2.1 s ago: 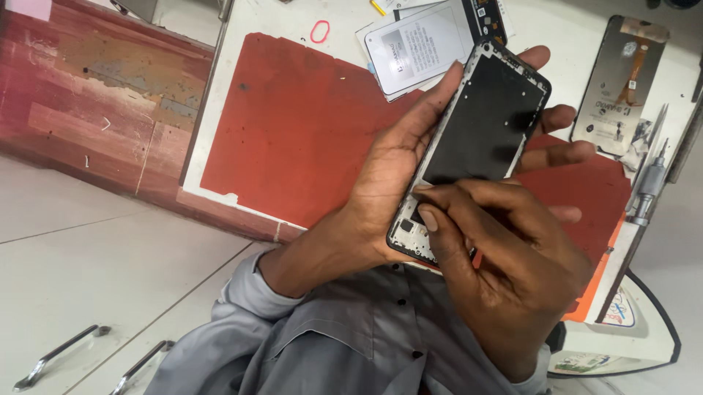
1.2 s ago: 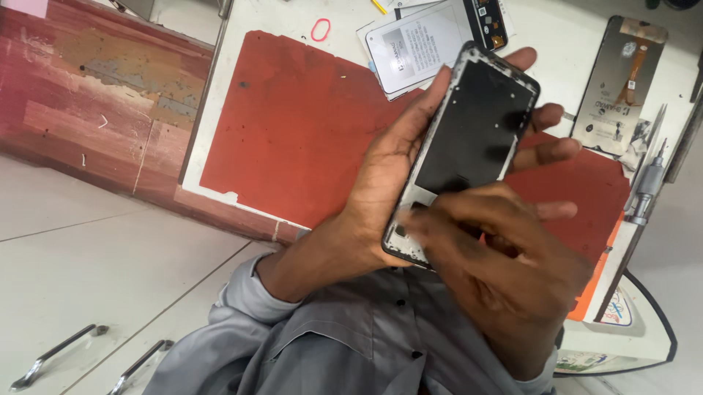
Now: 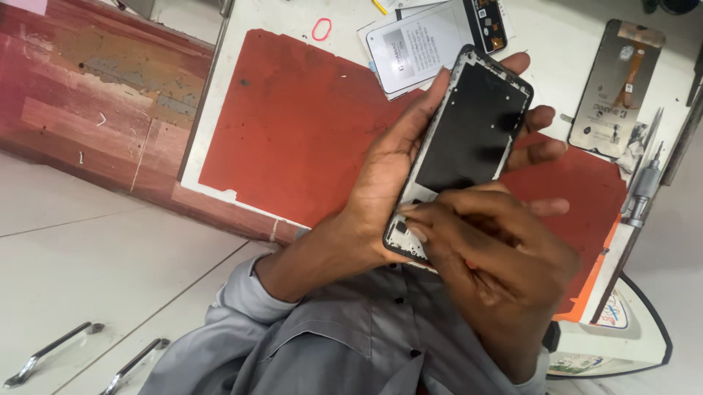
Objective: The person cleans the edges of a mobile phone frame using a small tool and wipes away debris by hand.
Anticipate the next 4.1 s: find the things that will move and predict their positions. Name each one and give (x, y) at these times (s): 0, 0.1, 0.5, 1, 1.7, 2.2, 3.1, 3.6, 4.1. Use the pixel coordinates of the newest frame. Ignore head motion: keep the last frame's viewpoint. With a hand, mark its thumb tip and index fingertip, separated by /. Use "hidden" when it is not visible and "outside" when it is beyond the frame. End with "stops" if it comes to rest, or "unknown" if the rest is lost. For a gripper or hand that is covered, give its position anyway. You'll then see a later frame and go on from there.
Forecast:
black and silver phone frame: (458, 159) (459, 159) (460, 158) (465, 157) (462, 156) (463, 153) (458, 148) (455, 145) (459, 142)
left hand: (433, 74)/(511, 82) (434, 74)/(512, 80) (433, 73)/(520, 71) (437, 74)/(515, 80) (436, 75)/(517, 79) (430, 85)/(506, 86) (428, 79)/(503, 74) (424, 76)/(497, 72) (424, 73)/(499, 70)
right hand: (421, 223)/(426, 204) (421, 215)/(432, 194) (419, 213)/(433, 193) (424, 214)/(439, 197) (422, 211)/(436, 190) (425, 220)/(440, 199) (402, 243)/(406, 224) (410, 227)/(416, 218) (419, 214)/(437, 192)

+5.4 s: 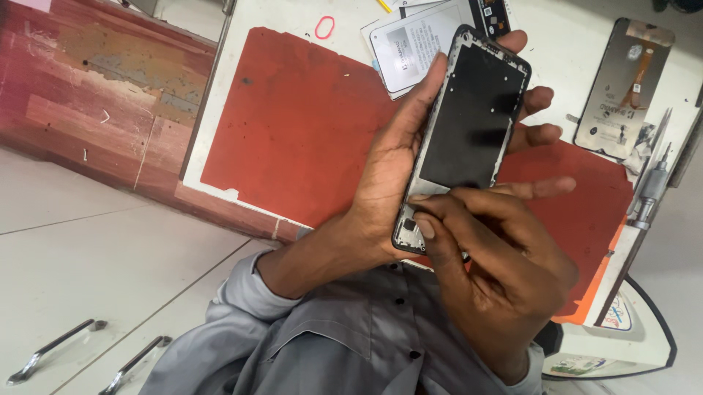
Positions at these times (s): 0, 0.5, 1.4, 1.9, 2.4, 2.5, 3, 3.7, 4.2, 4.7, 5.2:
black and silver phone frame: (462, 143) (458, 146) (463, 146) (456, 147) (460, 152) (463, 145) (495, 112) (489, 115) (482, 120) (474, 120) (485, 119)
left hand: (425, 75)/(502, 70) (424, 73)/(499, 75) (428, 75)/(507, 73) (420, 72)/(495, 71) (434, 77)/(503, 77) (434, 65)/(508, 68) (429, 67)/(551, 60) (422, 118)/(461, 88) (423, 105)/(473, 107) (428, 87)/(517, 85) (437, 88)/(545, 82)
right hand: (423, 215)/(440, 193) (417, 230)/(429, 211) (424, 214)/(442, 197) (422, 226)/(430, 208) (423, 233)/(431, 217) (437, 218)/(448, 210) (477, 190)/(504, 175) (445, 182)/(464, 160) (441, 181)/(455, 156) (433, 186)/(441, 162) (454, 180)/(467, 150)

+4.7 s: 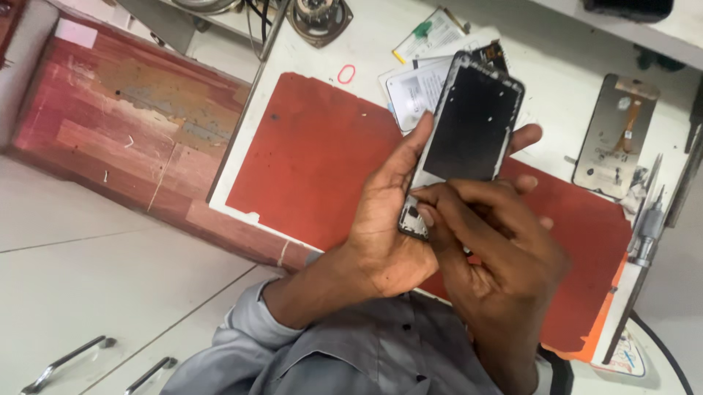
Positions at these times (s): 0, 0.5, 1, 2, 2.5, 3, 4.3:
black and silver phone frame: (461, 151) (472, 151) (482, 161) (494, 157) (490, 159) (481, 160) (489, 164)
left hand: (421, 123)/(497, 123) (430, 124)/(521, 121) (444, 126)/(530, 126) (453, 118)/(544, 124) (447, 118)/(537, 134) (440, 120)/(521, 132) (446, 122)/(527, 141)
right hand: (425, 208)/(432, 187) (444, 203)/(455, 177) (447, 208)/(460, 182) (460, 207)/(469, 183) (448, 211)/(460, 188) (441, 222)/(450, 201) (446, 216)/(463, 197)

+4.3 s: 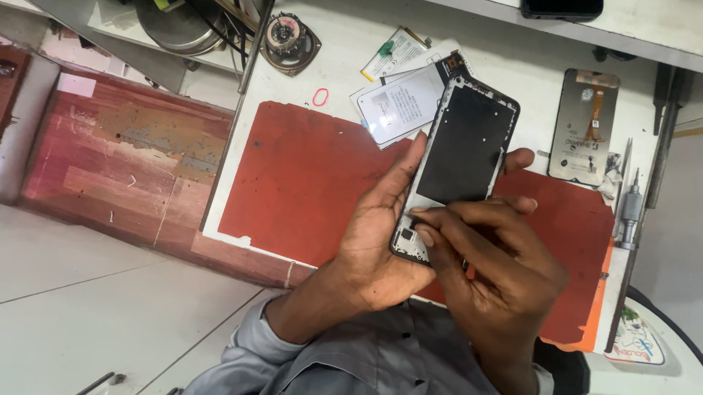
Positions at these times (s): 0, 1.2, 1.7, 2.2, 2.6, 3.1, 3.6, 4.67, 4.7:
black and silver phone frame: (456, 176) (452, 182) (446, 188) (452, 180) (454, 181) (447, 184) stops
left hand: (411, 140)/(488, 150) (407, 150)/(483, 161) (406, 158)/(469, 173) (409, 155)/(472, 175) (406, 160)/(465, 167) (405, 164)/(472, 170) (407, 150)/(473, 155) (406, 152)/(472, 161) (406, 152)/(471, 161)
right hand: (421, 230)/(434, 210) (420, 233)/(432, 214) (414, 253)/(419, 238) (415, 240)/(426, 221) (413, 249)/(421, 229) (410, 256)/(407, 242) (413, 244)/(421, 224) (407, 248)/(418, 229) (407, 248)/(418, 230)

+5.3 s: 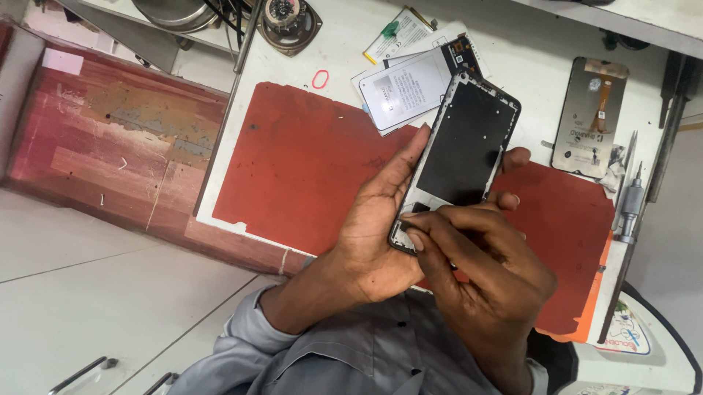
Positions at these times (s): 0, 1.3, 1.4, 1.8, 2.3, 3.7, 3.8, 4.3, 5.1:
black and silver phone frame: (455, 168) (508, 180) (520, 175) (546, 174) (540, 173) (543, 167) (547, 169) (537, 165) (532, 163)
left hand: (413, 134)/(482, 145) (458, 147)/(541, 160) (471, 133)/(565, 154) (501, 123)/(614, 139) (504, 131)/(602, 140) (500, 126)/(595, 144) (506, 127)/(611, 147) (487, 137)/(571, 152) (487, 134)/(580, 139)
right hand: (413, 232)/(424, 215) (440, 271)/(445, 246) (471, 250)/(494, 231) (487, 245)/(509, 222) (489, 247)/(504, 225) (479, 253)/(486, 236) (478, 255)/(485, 237) (492, 223)/(515, 207) (482, 225)/(510, 206)

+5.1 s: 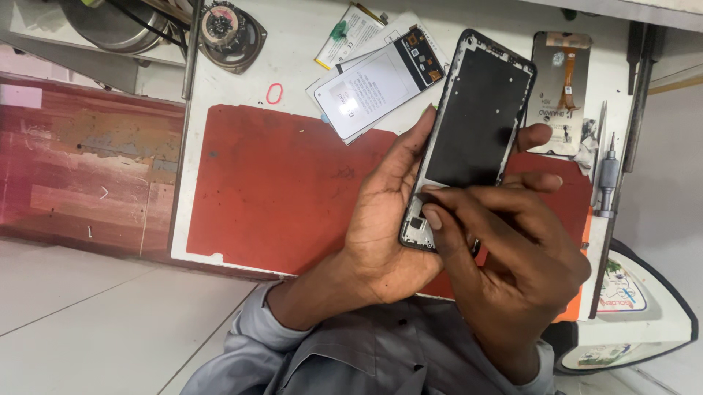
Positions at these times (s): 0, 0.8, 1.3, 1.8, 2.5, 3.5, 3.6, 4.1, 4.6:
black and silver phone frame: (468, 144) (450, 144) (450, 144) (446, 150) (445, 147) (445, 150) (444, 151) (433, 146) (418, 144)
left hand: (420, 121)/(510, 114) (406, 112)/(494, 112) (407, 120)/(479, 125) (402, 122)/(479, 102) (403, 125)/(466, 122) (400, 116)/(490, 101) (401, 118)/(491, 103) (388, 103)/(488, 86) (372, 106)/(462, 84)
right hand: (430, 210)/(451, 188) (414, 223)/(423, 200) (417, 221)/(423, 201) (404, 238)/(405, 224) (410, 223)/(415, 203) (413, 227)/(410, 207) (411, 226)/(414, 203) (596, 204)/(599, 169) (584, 175)/(589, 147)

